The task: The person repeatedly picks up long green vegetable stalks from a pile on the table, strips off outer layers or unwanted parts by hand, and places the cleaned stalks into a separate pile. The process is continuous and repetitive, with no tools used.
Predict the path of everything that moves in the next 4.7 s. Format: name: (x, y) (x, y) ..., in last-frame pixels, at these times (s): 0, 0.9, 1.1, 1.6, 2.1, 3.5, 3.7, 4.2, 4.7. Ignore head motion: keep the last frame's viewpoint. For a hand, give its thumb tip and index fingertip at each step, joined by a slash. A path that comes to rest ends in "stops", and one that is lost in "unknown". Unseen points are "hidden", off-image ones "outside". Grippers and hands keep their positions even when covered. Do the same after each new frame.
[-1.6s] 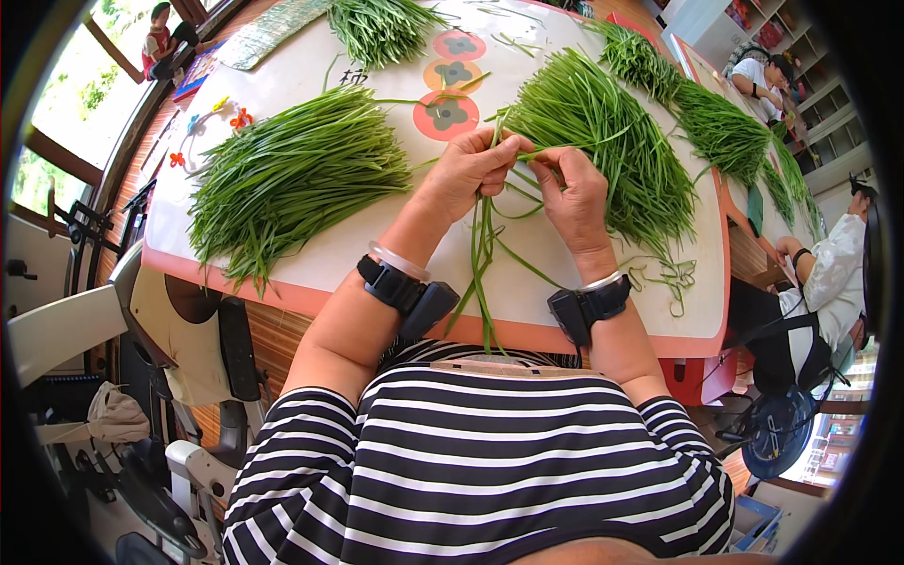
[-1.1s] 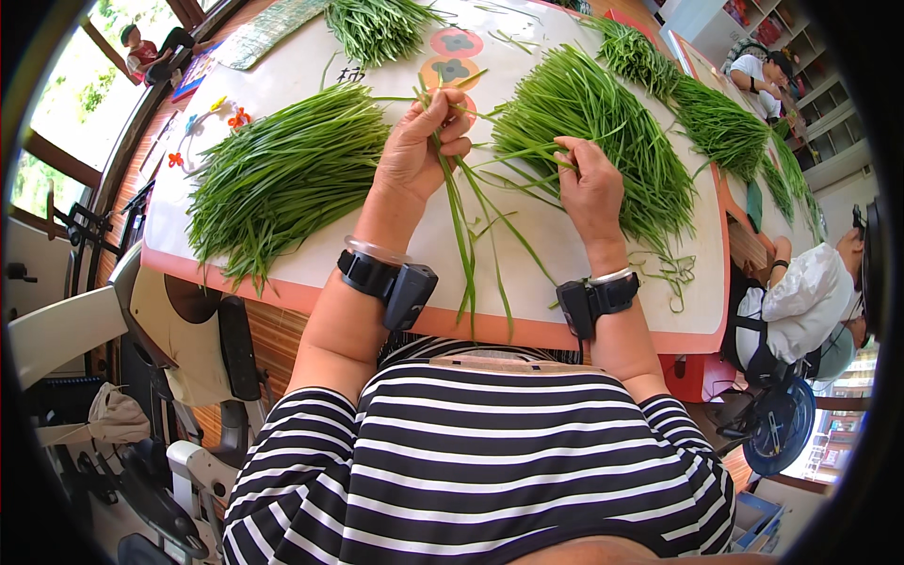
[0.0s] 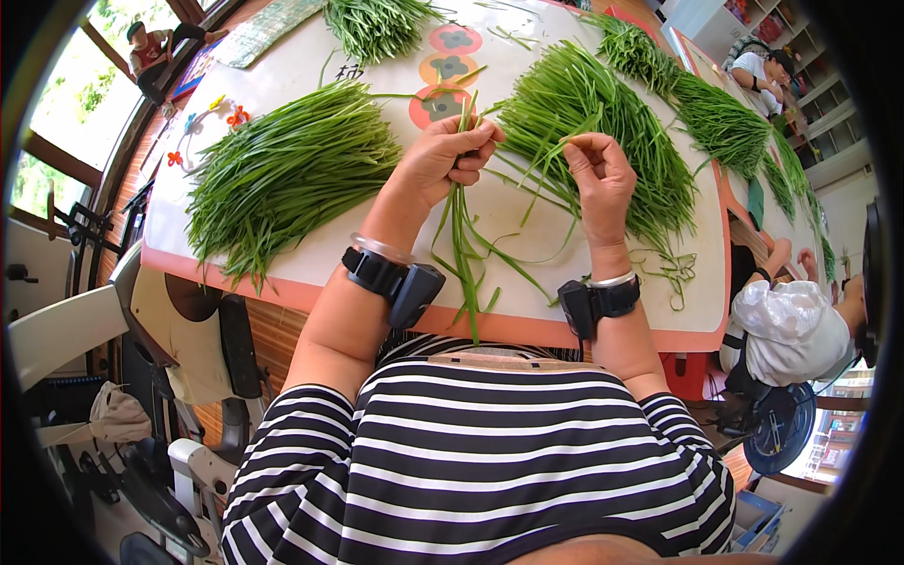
bunch of green chive stalks: (459, 209) (479, 220) (479, 230) (469, 226) (476, 212) (472, 224) (470, 207) (461, 191) (465, 200)
left hand: (490, 125)/(497, 135) (544, 181)/(550, 136) (543, 187)/(559, 155) (520, 157)/(533, 138) (503, 123)/(522, 138) (519, 140)/(521, 156) (499, 130)/(499, 144) (477, 114)/(482, 126) (482, 119)/(480, 137)
right hand: (566, 146)/(572, 143) (582, 142)/(591, 130) (573, 142)/(581, 130) (581, 142)/(586, 128) (558, 154)/(562, 143) (549, 156)/(542, 148) (519, 162)/(505, 150) (540, 156)/(544, 145) (534, 143)/(539, 138)

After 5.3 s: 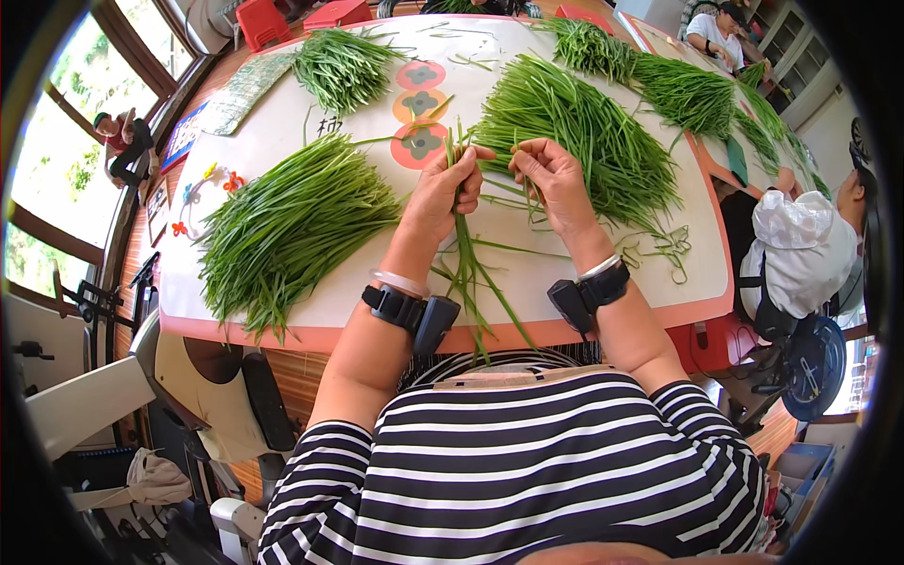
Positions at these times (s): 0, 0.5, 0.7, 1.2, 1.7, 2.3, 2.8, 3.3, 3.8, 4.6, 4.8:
bunch of green chive stalks: (462, 233) (470, 230) (470, 228) (490, 234) (487, 234) (464, 219) (465, 225) (469, 228) (475, 221) stops
left hand: (474, 147)/(489, 153) (482, 155)/(488, 166) (483, 159)/(491, 166) (513, 170)/(518, 190) (504, 156)/(507, 174) (441, 134)/(444, 147) (460, 140)/(454, 156) (469, 144)/(467, 157) (460, 140)/(473, 150) (463, 141)/(476, 154) (473, 144)/(483, 148)
right hand: (518, 153)/(516, 153) (496, 165)/(498, 149) (495, 153)/(499, 117) (510, 140)/(496, 122) (521, 150)/(513, 139) (557, 123)/(576, 115) (553, 143)/(557, 133) (542, 143)/(545, 136) (527, 149)/(533, 149) (534, 141)/(537, 139) (530, 142)/(533, 141)

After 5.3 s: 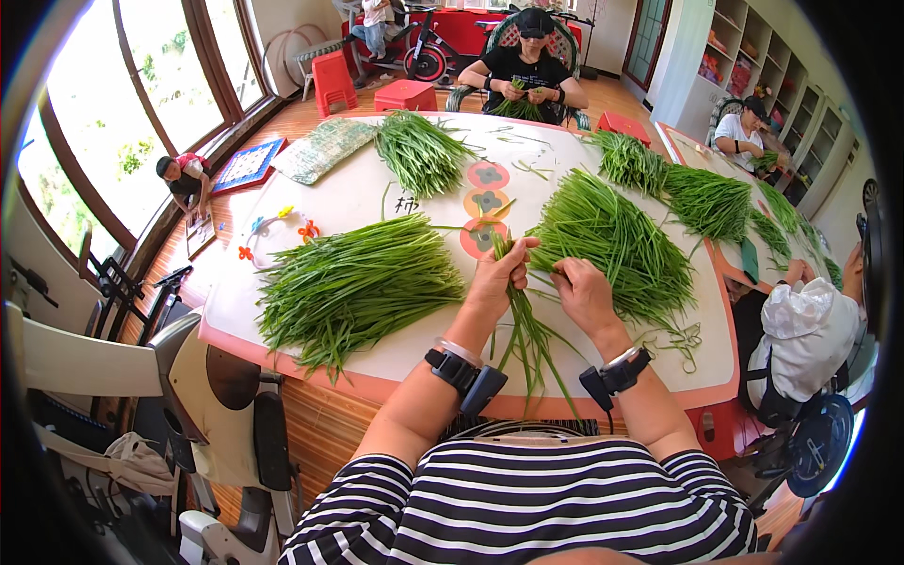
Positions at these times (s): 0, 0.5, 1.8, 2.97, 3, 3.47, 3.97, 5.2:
left hand: (521, 242)/(530, 244) (485, 228)/(496, 240) (512, 234)/(519, 254) (531, 253)/(532, 257) (532, 253)/(532, 258) (512, 235)/(521, 247) (528, 246)/(533, 242) (531, 247)/(529, 253)
right hand: (555, 279)/(557, 271) (587, 279)/(588, 274) (571, 269)/(574, 263) (569, 259)/(570, 258) (570, 258)/(571, 256) (564, 268)/(567, 264) (572, 256)/(574, 257) (568, 267)/(573, 266)

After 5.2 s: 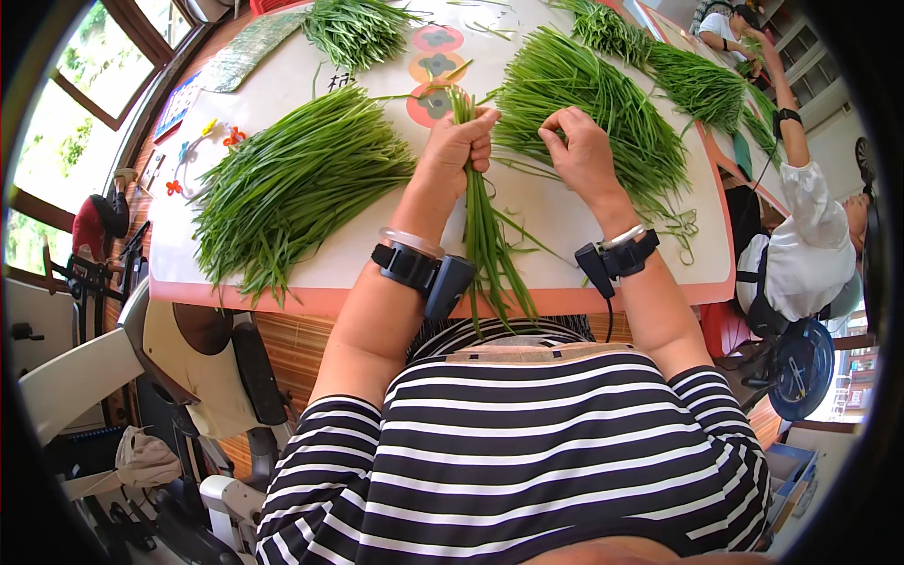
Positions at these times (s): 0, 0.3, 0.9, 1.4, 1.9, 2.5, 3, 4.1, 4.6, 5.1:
bunch of green chive stalks: (477, 201) (482, 202) (486, 197) (475, 181) (475, 187) (478, 195) (472, 188) (471, 186) (473, 197) (476, 194)
left hand: (494, 108)/(494, 115) (501, 114)/(502, 116) (490, 105)/(496, 103) (449, 84)/(461, 100) (469, 94)/(476, 108) (496, 110)/(501, 111) (427, 75)/(445, 94) (457, 85)/(468, 100) (484, 103)/(486, 113) (488, 103)/(493, 109)
right hand: (543, 132)/(548, 131) (527, 143)/(529, 133) (525, 134)/(528, 126) (543, 141)/(546, 142) (537, 147)/(541, 142) (539, 128)/(538, 124) (553, 152)/(550, 148) (550, 139)/(555, 137) (544, 131)/(551, 130) (539, 139)/(540, 133)

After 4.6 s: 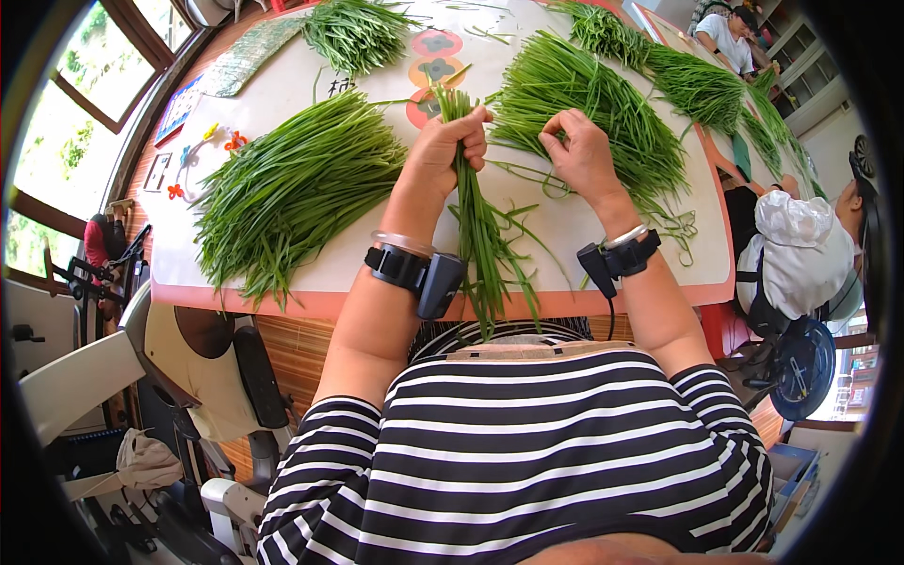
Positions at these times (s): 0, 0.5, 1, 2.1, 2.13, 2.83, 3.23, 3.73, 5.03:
bunch of green chive stalks: (473, 201) (476, 199) (467, 194) (452, 198) (452, 196) (497, 220) (478, 205) (472, 204) (484, 201)
left hand: (483, 107)/(486, 118) (487, 107)/(493, 114) (448, 90)/(457, 105) (417, 88)/(430, 106) (419, 91)/(431, 109) (549, 158)/(539, 180) (496, 113)/(495, 134) (485, 110)/(483, 124) (492, 113)/(503, 110)
right hand: (543, 135)/(550, 134) (538, 144)/(539, 137) (564, 143)/(567, 142) (562, 150)/(561, 142) (555, 148)/(554, 140) (500, 131)/(505, 127) (546, 129)/(544, 133) (714, 156)/(713, 155) (546, 164)/(539, 143)

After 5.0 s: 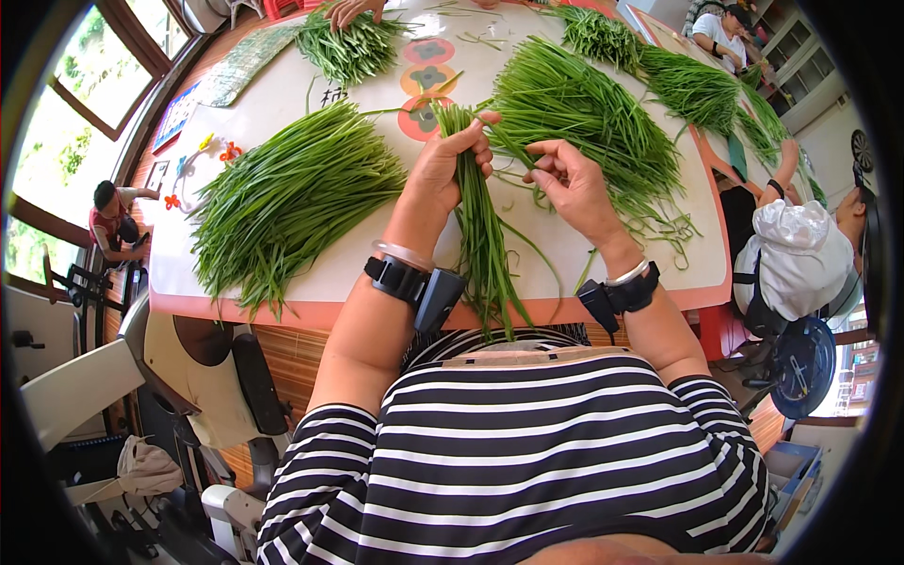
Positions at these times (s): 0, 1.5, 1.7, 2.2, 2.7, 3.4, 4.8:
left hand: (483, 121)/(495, 117) (471, 113)/(470, 134) (479, 117)/(481, 130) (473, 113)/(484, 120) (445, 102)/(453, 113) (516, 141)/(517, 134) (451, 102)/(458, 118)
right hand: (538, 171)/(531, 150) (555, 134)/(553, 127) (554, 128)/(557, 123) (524, 161)/(526, 157) (564, 186)/(566, 183) (542, 162)/(545, 161) (561, 161)/(558, 150)

